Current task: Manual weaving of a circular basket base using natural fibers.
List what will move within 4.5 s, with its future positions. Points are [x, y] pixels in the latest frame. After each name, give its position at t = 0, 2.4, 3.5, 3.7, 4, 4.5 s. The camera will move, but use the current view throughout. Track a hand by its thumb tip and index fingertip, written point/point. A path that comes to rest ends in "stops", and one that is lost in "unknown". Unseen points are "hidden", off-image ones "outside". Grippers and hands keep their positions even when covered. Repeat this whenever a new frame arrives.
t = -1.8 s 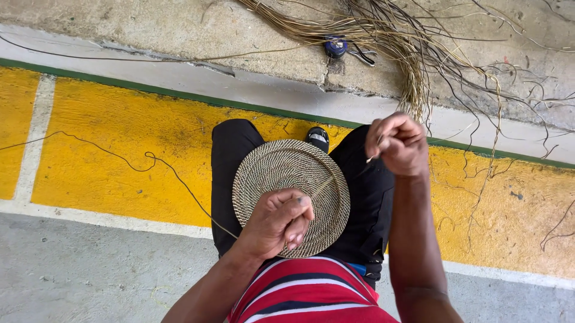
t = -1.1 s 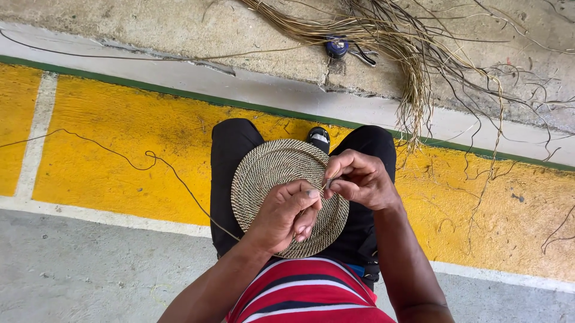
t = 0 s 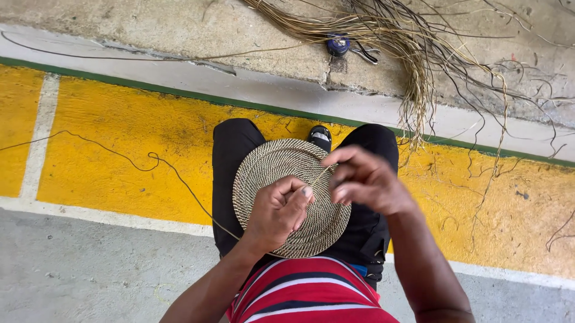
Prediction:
round woven basket base: [291, 197] [291, 197] [304, 171] [310, 171] [316, 172] [314, 176]
long dark fiber strand: [158, 159] [174, 229] [101, 207] [112, 174] [123, 117] [116, 144]
pale thin weaving strand: hidden hidden [378, 203] [379, 231] [397, 247] [410, 248]
left hand: [309, 193]/[311, 206] [361, 254]/[369, 259] [298, 203]/[304, 180] [294, 191]/[303, 179] [300, 187]/[305, 182] [308, 182]/[306, 175]
right hand: [344, 180]/[335, 161] [456, 305]/[467, 318] [339, 185]/[345, 176] [343, 184]/[347, 180] [344, 190]/[346, 185] [344, 187]/[339, 180]

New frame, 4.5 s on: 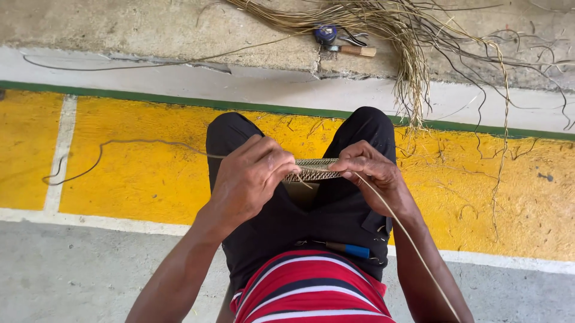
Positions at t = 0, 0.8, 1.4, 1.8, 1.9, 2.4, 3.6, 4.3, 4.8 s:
round woven basket base: [307, 170] [297, 168] [306, 144] [306, 141] [308, 142] [308, 148] [303, 161] [303, 161] [321, 175]
long dark fiber strand: [112, 142] [105, 162] [106, 124] [129, 130] [128, 128] [122, 109] [132, 121] [129, 121] [163, 142]
pale thin weaving strand: [409, 238] [394, 232] hidden hidden hidden [393, 90] [382, 97] [385, 98] [371, 160]
left hand: [295, 173]/[292, 165] [309, 197]/[291, 186] [324, 125]/[325, 114] [327, 123]/[328, 118] [326, 123]/[327, 120] [327, 127]/[347, 118] [333, 127]/[341, 118] [337, 143]/[333, 134] [334, 178]/[335, 165]
right hand: [340, 180]/[332, 172] [330, 191]/[323, 184] [345, 109]/[338, 104] [344, 71]/[335, 70] [349, 73]/[340, 72] [411, 169]/[420, 155] [368, 141]/[381, 140] [344, 148]/[351, 143] [353, 165]/[350, 152]

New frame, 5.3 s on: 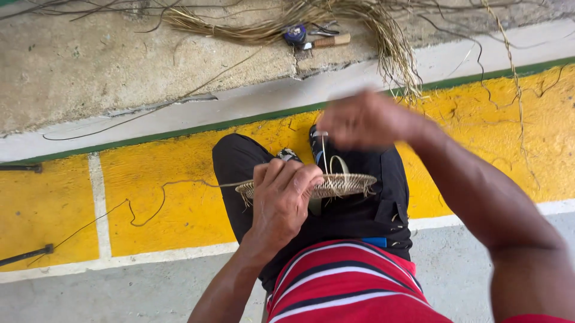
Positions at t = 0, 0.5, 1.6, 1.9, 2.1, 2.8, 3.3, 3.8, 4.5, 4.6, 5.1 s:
round woven basket base: [307, 187] [301, 173] [302, 173] [301, 173] [297, 173] [296, 175] [294, 176] [294, 175] [294, 183] [295, 185] [299, 181]
long dark fiber strand: [163, 187] [144, 174] [161, 178] [162, 180] [156, 173] [153, 189] [149, 190] [146, 190] [152, 187] [152, 194] [155, 189]
pale thin weaving strand: [331, 160] [317, 140] [314, 143] [308, 99] [310, 93] [337, 121] [328, 110] [324, 125] [321, 114] [302, 129] [310, 128]
left hand: [322, 180]/[318, 170] [310, 152]/[308, 146] [306, 158]/[318, 145] [309, 157]/[317, 144] [304, 151]/[313, 142] [301, 145]/[310, 135] [302, 149]/[311, 134] [302, 150]/[310, 134] [303, 167]/[313, 158] [303, 164]/[312, 156] [305, 166]/[305, 158]
right hand: [330, 141]/[323, 136] [306, 128]/[321, 125] [306, 108]/[315, 117] [307, 26]/[320, 50] [313, 5]/[323, 33] [325, 153]/[328, 146] [320, 149]/[324, 145] [315, 151]/[315, 144] [332, 85]/[329, 88] [331, 92]/[324, 84] [305, 99]/[326, 114]

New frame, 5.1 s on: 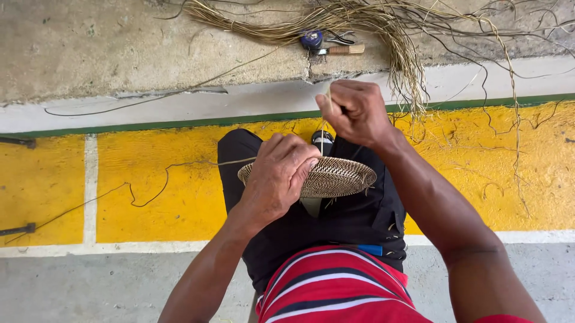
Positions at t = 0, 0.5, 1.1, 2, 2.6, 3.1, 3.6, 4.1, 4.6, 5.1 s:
round woven basket base: [308, 177] [309, 175] [306, 187] [303, 183] [300, 185] [298, 184] [302, 182] [305, 172] [303, 153] [305, 153]
long dark fiber strand: [167, 170] [148, 186] [148, 218] [122, 185] [124, 208] [123, 201] [149, 202] [153, 162] [158, 165] [151, 149]
pale thin weaving strand: [323, 126] [302, 144] [302, 144] [302, 144] [302, 144] [302, 144] [302, 144] [333, 166] [364, 137] [343, 96]
left hand: [315, 163]/[316, 155] [310, 174]/[311, 165] [289, 215]/[290, 200] [298, 185]/[282, 176] [307, 199]/[282, 197] [315, 194]/[286, 197] [311, 183]/[311, 172] [310, 168]/[312, 159] [310, 119]/[327, 112] [313, 123]/[328, 112]
right hand: [319, 99]/[338, 115] [328, 168]/[326, 151] [341, 204]/[334, 197] [339, 180]/[328, 174] [337, 194]/[326, 188] [336, 192]/[326, 186] [338, 181]/[331, 166] [327, 139]/[323, 137] [394, 133]/[390, 124] [336, 131]/[339, 128]

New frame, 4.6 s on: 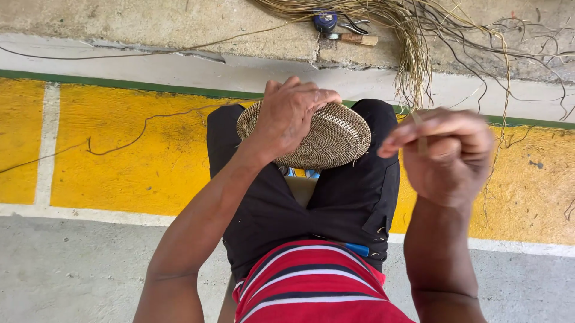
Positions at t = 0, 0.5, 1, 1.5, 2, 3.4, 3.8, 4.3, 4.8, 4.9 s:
long dark fiber strand: [146, 121] [140, 102] [144, 100] [162, 108] [157, 108] [147, 116] [145, 115] [148, 117] [156, 114] [154, 115]
pale thin weaving strand: [418, 126] [374, 82] [368, 91] [348, 146] [353, 89] [355, 105] [350, 107] [342, 112] [333, 144] [333, 149]
left hand: [320, 102]/[339, 98] [322, 108]/[340, 99] [323, 112]/[343, 103] [322, 122]/[347, 113] [321, 116]/[340, 106] [310, 121]/[329, 108] [313, 120]/[330, 108] [313, 123]/[330, 108] [314, 128]/[332, 116] [315, 129]/[333, 119]
right hand: [423, 130]/[419, 120] [346, 120]/[351, 117] [340, 118]/[344, 113] [348, 109]/[343, 102] [357, 68]/[353, 64] [336, 135]/[340, 129] [330, 128]/[336, 122] [328, 123]/[331, 118] [342, 117]/[339, 107] [340, 112]/[331, 102]

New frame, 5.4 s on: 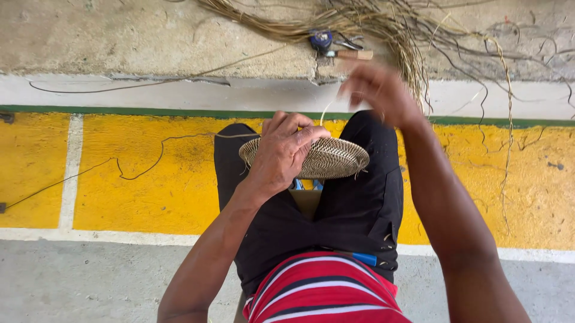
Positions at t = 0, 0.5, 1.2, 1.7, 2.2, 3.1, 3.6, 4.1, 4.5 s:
long dark fiber strand: [162, 143] [158, 131] [146, 135] [147, 138] [151, 141] [157, 136] [161, 142] [157, 144] [156, 148]
pale thin weaving strand: [327, 108] [300, 83] [335, 128] [344, 125] [336, 131] [331, 105] [321, 112] [328, 119] [336, 125]
left hand: [314, 140]/[328, 130] [314, 136]/[316, 130] [305, 141]/[321, 127] [307, 140]/[323, 126] [308, 142]/[324, 128] [314, 149]/[328, 139] [314, 141]/[324, 135] [307, 136]/[316, 126] [305, 141]/[319, 128]
right hand: [352, 77]/[344, 64] [317, 83]/[335, 100] [331, 155]/[334, 144] [324, 146]/[327, 139] [323, 142]/[327, 137] [343, 93]/[339, 101] [320, 68]/[334, 87] [365, 121]/[358, 125] [327, 149]/[331, 142]

